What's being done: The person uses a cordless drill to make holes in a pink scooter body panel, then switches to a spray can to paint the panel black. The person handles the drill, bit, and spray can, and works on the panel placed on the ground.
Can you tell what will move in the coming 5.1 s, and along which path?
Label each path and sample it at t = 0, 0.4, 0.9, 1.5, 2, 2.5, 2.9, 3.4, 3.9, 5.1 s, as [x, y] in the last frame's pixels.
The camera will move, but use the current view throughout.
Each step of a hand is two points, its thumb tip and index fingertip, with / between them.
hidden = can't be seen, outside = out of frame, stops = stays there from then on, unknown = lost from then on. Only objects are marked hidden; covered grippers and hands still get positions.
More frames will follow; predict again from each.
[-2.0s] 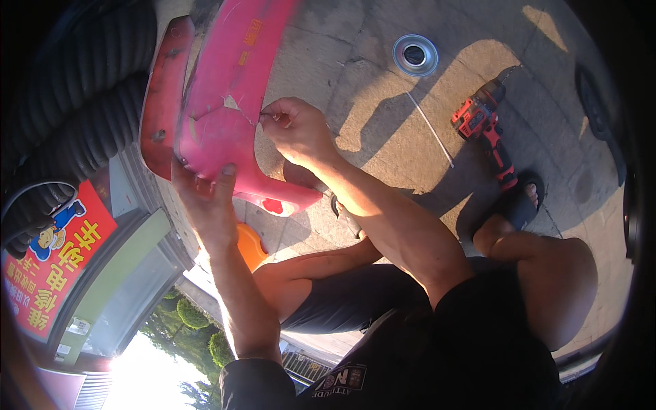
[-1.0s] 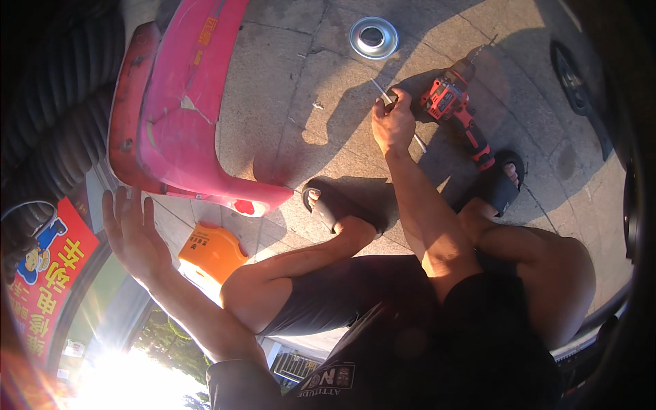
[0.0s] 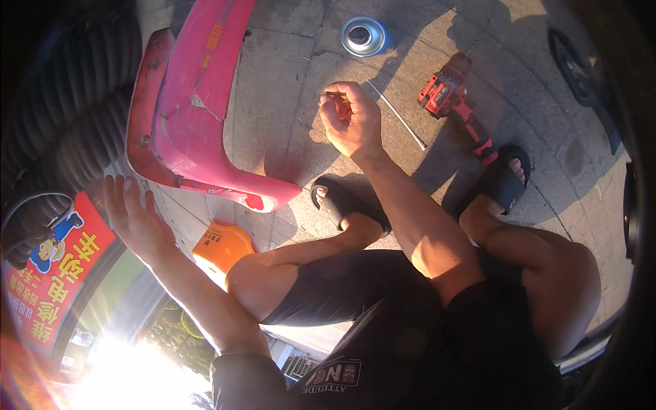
red and black cordless drill: [451, 99] [451, 99] [451, 99] [451, 99] [451, 99] [451, 99] [451, 99] [451, 99] [451, 99] [537, 98]
small metal screw: [330, 96] [375, 96] hidden hidden hidden hidden hidden hidden hidden hidden
left hand: [123, 179]/[109, 175] [116, 178]/[106, 173] [122, 170]/[114, 164] [111, 182]/[104, 177] [342, 166]/[319, 118] [387, 208]/[377, 141] [111, 158]/[108, 141] [105, 179]/[97, 173] [108, 176]/[100, 167] [264, 216]/[249, 167]
right hand: [322, 100]/[327, 93] [365, 96]/[375, 91] [387, 105]/[392, 104] [364, 61]/[371, 51] [377, 131]/[336, 66] [474, 53]/[478, 38] [482, 70]/[488, 61] [478, 90]/[489, 77] [395, 65]/[405, 21] [560, 130]/[557, 100]

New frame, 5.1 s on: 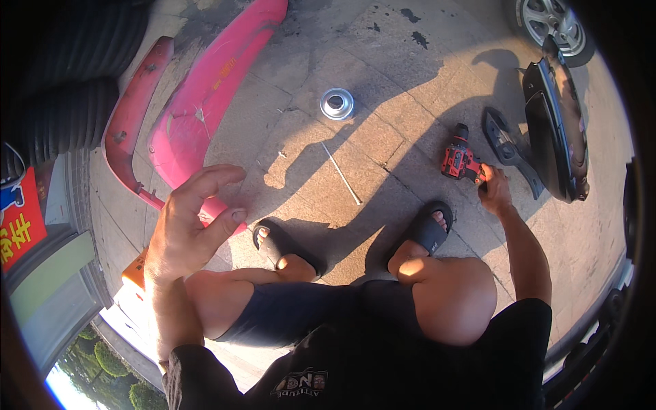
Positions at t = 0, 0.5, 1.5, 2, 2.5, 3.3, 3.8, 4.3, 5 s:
red and black cordless drill: [463, 163] [473, 180] [481, 166] stops
blue spray paint can: [337, 104] [337, 104] [337, 104] [337, 104] [374, 71] [347, 87] [352, 79] [401, 79] [397, 24]
left hand: [244, 218]/[241, 176] [322, 197]/[312, 201] [426, 200]/[415, 201] [373, 224]/[371, 217] [317, 250]/[323, 228] [339, 258]/[345, 245] [351, 227]/[352, 208] [340, 187]/[338, 169] [350, 205]/[347, 189]
right hand: [483, 187]/[482, 164] [486, 208]/[493, 184] [404, 110]/[406, 87] [353, 134]/[359, 109] [349, 99]/[364, 66] [353, 103]/[357, 57] [350, 96]/[358, 34] [387, 77]/[393, 25] [368, 31]/[383, 2]

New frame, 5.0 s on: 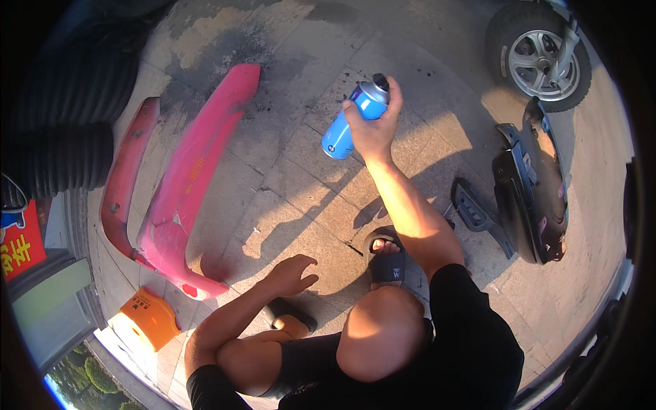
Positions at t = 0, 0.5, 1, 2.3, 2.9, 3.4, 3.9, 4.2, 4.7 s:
blue spray paint can: [354, 119] [334, 113] [316, 131] [303, 164] [308, 146] [305, 148] [283, 133] [271, 133] [271, 135]
left hand: [316, 279]/[315, 263] [352, 289]/[358, 266] [361, 289]/[369, 266] [355, 292]/[368, 259] [368, 297]/[373, 268] [368, 295]/[379, 269] [368, 298]/[379, 271] [367, 292]/[376, 273] unknown
right hand: [327, 124]/[345, 85] [317, 104]/[347, 75] [296, 140]/[307, 100] [288, 164]/[288, 124] [296, 136]/[314, 99] [291, 141]/[306, 104] [266, 128]/[271, 91] [255, 131]/[256, 94] [256, 132]/[258, 95]

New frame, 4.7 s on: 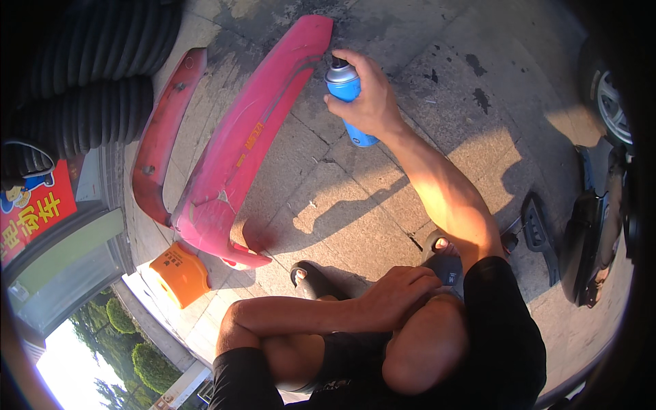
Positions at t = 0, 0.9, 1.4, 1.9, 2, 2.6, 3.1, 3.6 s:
blue spray paint can: [351, 104] [348, 109] [349, 108] [350, 108] [350, 108] [344, 121] [333, 132] [323, 142]
right hand: [330, 97]/[337, 54] [328, 104]/[335, 61] [328, 104]/[334, 61] [329, 103]/[337, 60] [329, 104]/[336, 61] [328, 120]/[328, 76] [318, 136]/[317, 93] [312, 144]/[308, 102]

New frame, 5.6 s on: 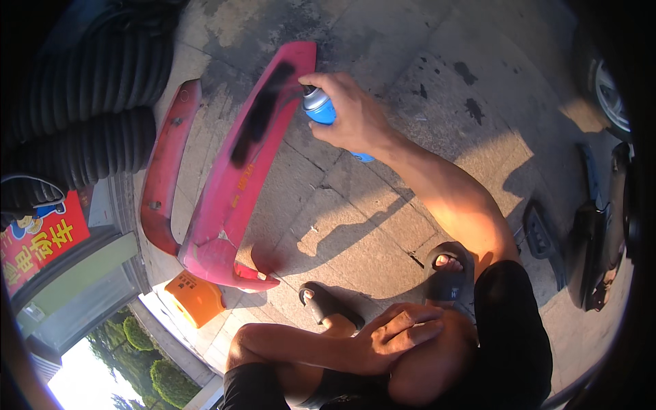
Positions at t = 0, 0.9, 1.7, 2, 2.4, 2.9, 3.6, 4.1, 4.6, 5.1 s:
blue spray paint can: [333, 121] [347, 85] [343, 74] [343, 72] [351, 73] [349, 76] [351, 93] [345, 96] [339, 106] [341, 103]
left hand: [416, 344]/[439, 324] [418, 340]/[444, 314] [417, 337]/[443, 310] [418, 338]/[444, 309] [417, 334]/[444, 305] [415, 332]/[441, 303] [416, 334]/[441, 304] [418, 336]/[441, 310] stops
right hand: [319, 118]/[310, 75] [330, 84]/[324, 45] [324, 71]/[314, 36] [323, 71]/[313, 35] [331, 63]/[327, 30] [329, 66]/[333, 34] [331, 78]/[340, 47] [324, 85]/[338, 52] stops

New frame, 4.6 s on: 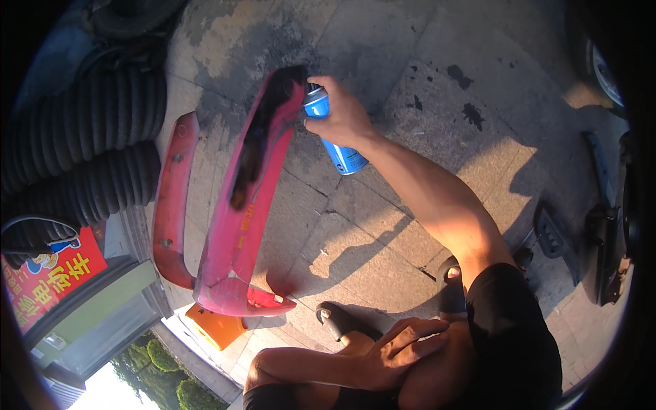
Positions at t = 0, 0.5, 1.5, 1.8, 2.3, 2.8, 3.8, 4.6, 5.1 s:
blue spray paint can: [333, 130] [335, 126] [349, 122] [343, 115] [344, 137] [341, 126] [329, 159] [335, 142] [333, 146]
right hand: [311, 117]/[318, 78] [313, 113]/[320, 75] [327, 109]/[338, 73] [321, 99]/[335, 65] [322, 121]/[335, 86] [321, 112]/[338, 81] [305, 150]/[314, 109] [316, 125]/[334, 93] [313, 129]/[330, 95]

